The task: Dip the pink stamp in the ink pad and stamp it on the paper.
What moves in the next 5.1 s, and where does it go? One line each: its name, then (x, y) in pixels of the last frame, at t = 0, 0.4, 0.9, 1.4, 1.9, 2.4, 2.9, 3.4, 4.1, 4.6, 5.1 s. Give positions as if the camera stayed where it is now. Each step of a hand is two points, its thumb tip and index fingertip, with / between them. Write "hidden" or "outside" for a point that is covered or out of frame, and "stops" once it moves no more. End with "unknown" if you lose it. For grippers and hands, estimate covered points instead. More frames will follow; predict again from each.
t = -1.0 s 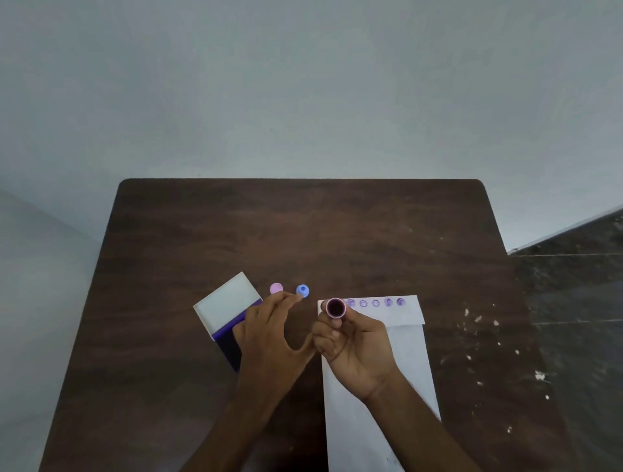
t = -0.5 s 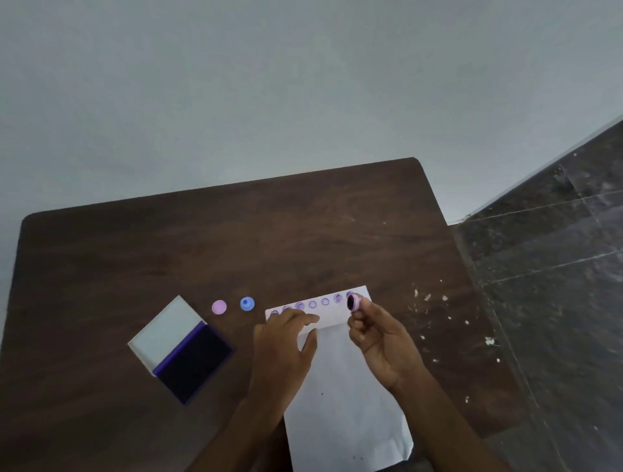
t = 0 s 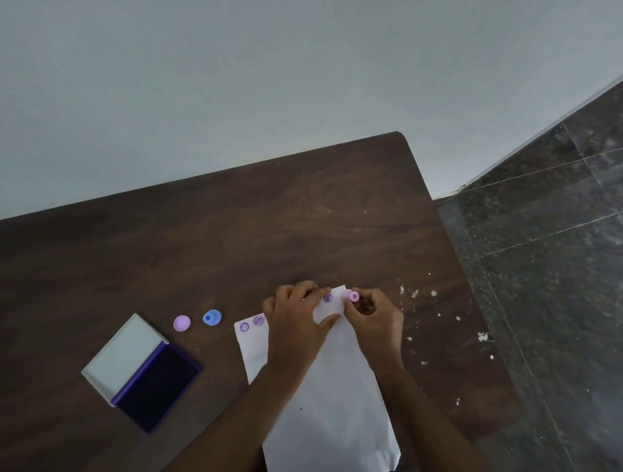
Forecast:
pink stamp: (351, 296) (344, 295) (344, 293) (342, 294) (342, 293) (342, 293) (342, 293) (363, 284) (337, 290) (293, 303) (244, 323)
left hand: (340, 313)/(322, 291) (339, 310)/(321, 293) (339, 311)/(322, 293) (338, 314)/(320, 292) (339, 314)/(321, 292) (339, 315)/(322, 293) (338, 315)/(320, 293) (339, 313)/(322, 290) (318, 301)/(307, 292) (235, 339)/(225, 330) (192, 358)/(190, 354)
right hand: (346, 295)/(350, 300) (340, 300)/(346, 295) (340, 297)/(344, 291) (335, 292)/(343, 294) (335, 294)/(343, 295) (334, 294)/(342, 294) (336, 295)/(343, 294) (358, 281)/(362, 282) (343, 287)/(337, 285) (297, 305)/(278, 299) (248, 327)/(230, 321)

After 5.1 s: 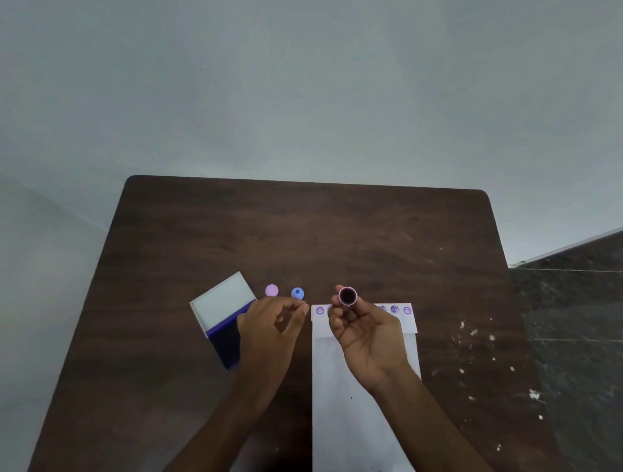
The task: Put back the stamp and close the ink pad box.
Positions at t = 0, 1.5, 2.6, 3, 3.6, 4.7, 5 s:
pink stamp: (348, 296) (325, 287) (316, 289) (305, 286) (284, 280) stops
pink stamp cap: (272, 290) (278, 281) (306, 290) (295, 286) (279, 282) hidden hidden
ink pad box with white lid: (224, 317) (224, 317) (224, 317) (224, 317) (224, 317) (233, 318) (236, 326)
left hand: (304, 309)/(302, 306) (284, 281)/(280, 270) (317, 293)/(294, 255) (306, 291)/(283, 240) (241, 299)/(230, 281) (192, 327)/(184, 317) (184, 342)/(178, 323)
right hand: (351, 299)/(335, 292) (327, 289)/(313, 284) (317, 285)/(314, 278) (305, 282)/(304, 275) (279, 273)/(283, 278) (252, 290)/(245, 287) (257, 294)/(246, 298)

